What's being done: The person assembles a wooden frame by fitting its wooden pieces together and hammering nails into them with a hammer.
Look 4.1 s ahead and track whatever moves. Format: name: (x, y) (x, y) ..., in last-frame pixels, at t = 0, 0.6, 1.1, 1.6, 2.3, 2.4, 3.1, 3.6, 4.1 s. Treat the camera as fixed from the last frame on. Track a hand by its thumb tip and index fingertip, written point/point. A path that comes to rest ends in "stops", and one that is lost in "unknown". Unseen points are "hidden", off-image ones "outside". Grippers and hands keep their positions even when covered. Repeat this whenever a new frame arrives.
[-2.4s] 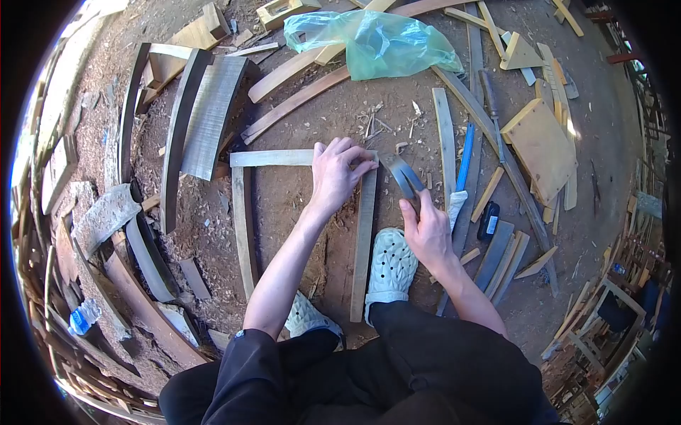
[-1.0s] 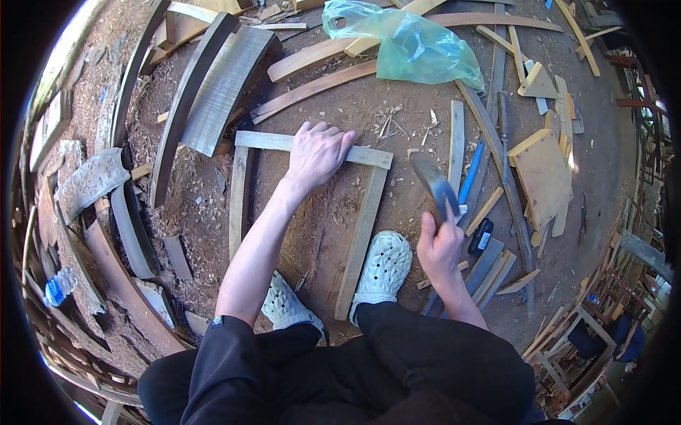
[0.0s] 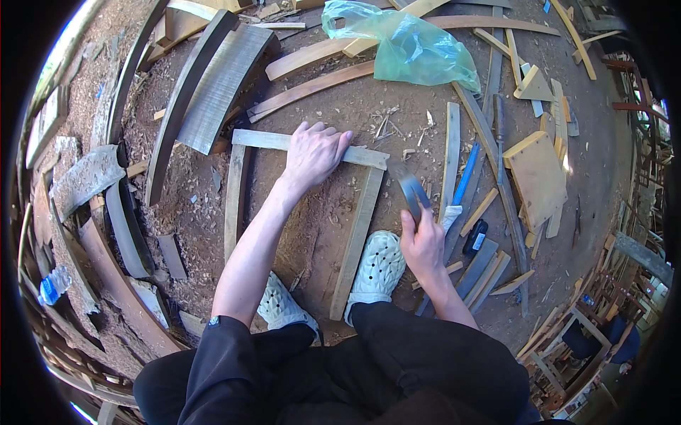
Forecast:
claw hammer: (414, 199) (404, 187) (425, 202) (417, 185) (428, 197) (394, 185) (423, 180) (402, 179) (404, 180)
right hand: (401, 209)/(412, 213) (399, 204)/(408, 205) (406, 213)/(415, 209) (405, 204)/(413, 198) (410, 213)/(418, 214) (402, 201)/(411, 199) (403, 201)/(416, 207) (403, 198)/(415, 205) (406, 195)/(418, 203)

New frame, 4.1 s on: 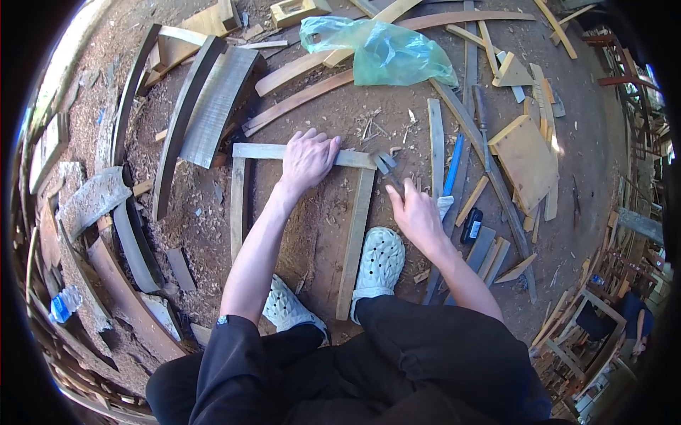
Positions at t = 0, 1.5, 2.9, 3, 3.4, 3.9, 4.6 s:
claw hammer: (390, 174) (507, 214) hidden hidden hidden hidden hidden
U-shaped wooden frame with grey crossbar: (305, 154) (281, 205) (282, 192) (279, 194) (255, 89) (337, 102) (302, 114)
left hand: (339, 139)/(325, 154) (292, 174)/(277, 200) (147, 149)/(195, 165) (131, 151)/(183, 164) (113, 43)/(160, 66) (201, 80)/(187, 83) unknown
right hand: (394, 188)/(407, 195) (387, 231)/(343, 223) (427, 185)/(374, 195) (441, 186)/(380, 194) (402, 117)/(378, 103) (415, 134)/(402, 144) (402, 152)/(384, 170)

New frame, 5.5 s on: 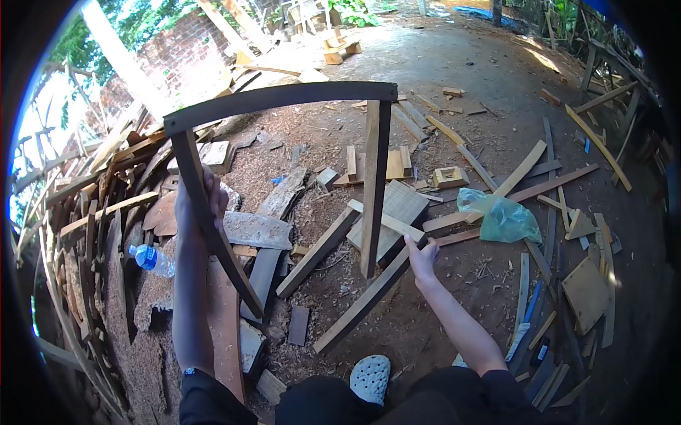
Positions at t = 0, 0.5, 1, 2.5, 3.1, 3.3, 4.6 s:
U-shaped wooden frame with grey crossbar: (388, 221) (381, 222) (381, 222) (352, 195) (279, 139) (335, 151) (424, 219)
U-shaped wooden frame with tan crossbar: (282, 95) (367, 187) (386, 239) (408, 288) (373, 259) stops
left hand: (190, 165)/(206, 181) (282, 226)/(294, 241) (315, 248)/(334, 270) (293, 231)/(282, 219) (223, 212)/(205, 206) (267, 227)/(250, 218) (348, 260)/(330, 241)
right hand: (409, 233)/(426, 233) (473, 179)/(431, 209) (471, 246)/(446, 263) (477, 311)/(454, 320) (422, 271)/(444, 249) (418, 240)/(433, 202) (470, 257)/(467, 249)

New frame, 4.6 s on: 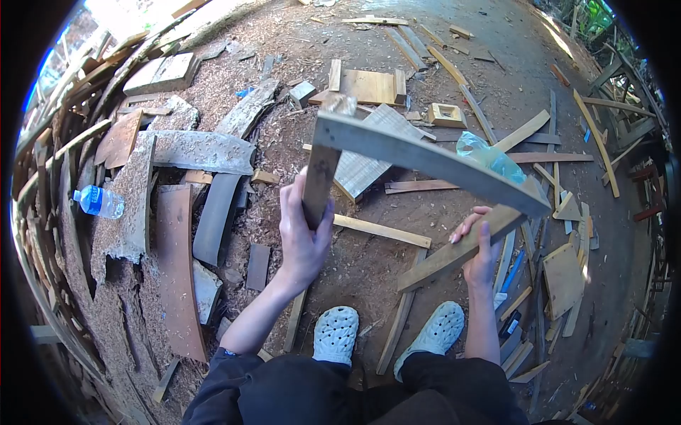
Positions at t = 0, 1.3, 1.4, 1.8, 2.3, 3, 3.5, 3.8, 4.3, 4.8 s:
U-shaped wooden frame with grey crossbar: (436, 161) (476, 233) (482, 231) (574, 233) (572, 230) (580, 237) (598, 263) (600, 241) (600, 246) (599, 272)
U-shaped wooden frame with tan crossbar: (381, 231) (381, 231) (381, 231) (381, 231) (369, 233) (372, 239) (191, 112) (262, 105) (303, 127) (351, 136)
left hand: (327, 202)/(306, 174) (398, 249)/(426, 222) (402, 249)/(430, 220) (318, 188)/(320, 164) (324, 233)/(312, 219) (309, 249)/(306, 226) (92, 273)/(121, 219) (224, 155)/(173, 120) (330, 161)/(311, 151) (376, 138)/(353, 130)
right hand: (483, 222)/(477, 209) (619, 275)/(562, 142) (595, 240)/(507, 166) (661, 282)/(606, 215) (540, 339)/(542, 267) (567, 355)/(567, 266) (632, 293)/(633, 249) (632, 300)/(632, 261) (631, 303)/(621, 292) (609, 326)/(613, 318)

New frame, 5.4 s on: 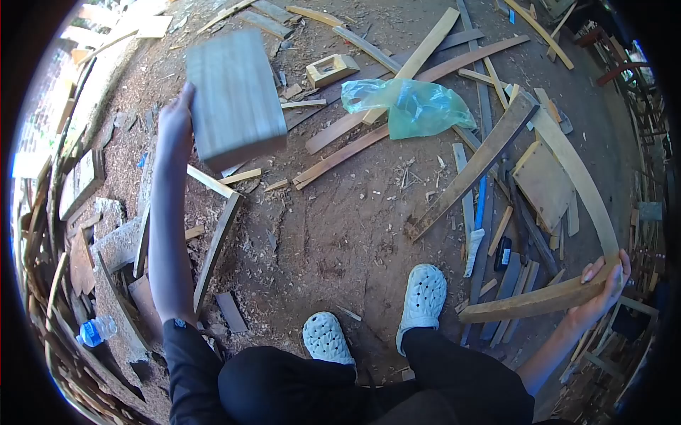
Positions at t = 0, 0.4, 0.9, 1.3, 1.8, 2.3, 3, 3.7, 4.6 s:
U-shaped wooden frame with grey crossbar: (583, 181) (578, 176) (575, 177) (578, 196) (538, 193) (352, 205) (367, 190) (297, 138) (352, 270)
small grey wooden stool: (236, 98) (203, 83) (191, 70) stops
thin pale wooden stick: (301, 104) (301, 104) (274, 116) hidden hidden hidden hidden hidden (206, 358)
left hand: (192, 82)/(202, 94) (202, 80)/(209, 78) (294, 115)/(297, 106) (382, 96)/(368, 83) (339, 86)/(304, 64) (201, 174)/(180, 161) (229, 173)/(199, 155) (231, 177)/(205, 162) (221, 252)/(182, 228)
right hand: (619, 267)/(621, 249) (614, 272)/(617, 254) (609, 273)/(613, 259) (605, 295)/(614, 278) (568, 322)/(607, 279) (450, 291)/(492, 269) (445, 289)/(491, 238) (435, 305)/(507, 273) (439, 350)/(441, 354)

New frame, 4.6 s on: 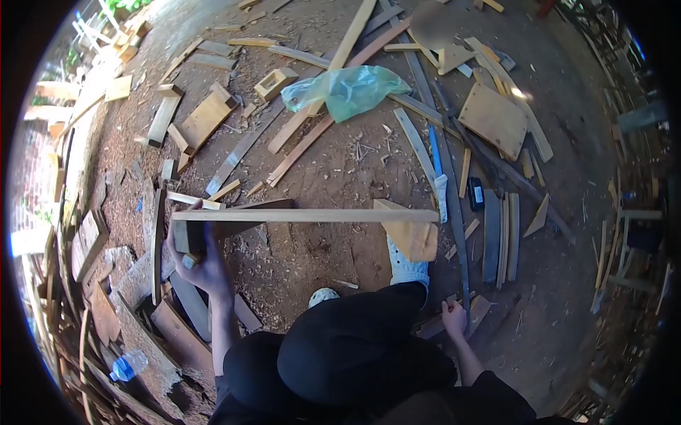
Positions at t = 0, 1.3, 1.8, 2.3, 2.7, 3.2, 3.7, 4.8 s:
U-shaped wooden frame with grey crossbar: (305, 216) (268, 196) (288, 149) (284, 98) (264, 83) (240, 87) (234, 84) (223, 121)
U-shaped wooden frame with tan crossbar: (189, 200) (189, 200) (189, 200) (189, 203) (133, 200) (130, 256) (276, 273) (239, 246)
thin pale wooden stick: (189, 260) (202, 246) (205, 266) (206, 275) (174, 299) (184, 324) (206, 307) hidden
left hand: (206, 221)/(178, 211) (213, 213)/(176, 200) (215, 237)/(199, 236) (215, 243)/(214, 241) (176, 263)/(164, 260) (176, 363)/(168, 340) (196, 344)/(219, 320) (193, 330)/(174, 298)
right hand: (443, 301)/(448, 306) (385, 206)/(404, 178) (379, 175)/(395, 143) (364, 117)/(374, 125) (351, 111)/(360, 116) (310, 111)/(325, 93) (370, 79)/(324, 55) (282, 213)/(357, 137)

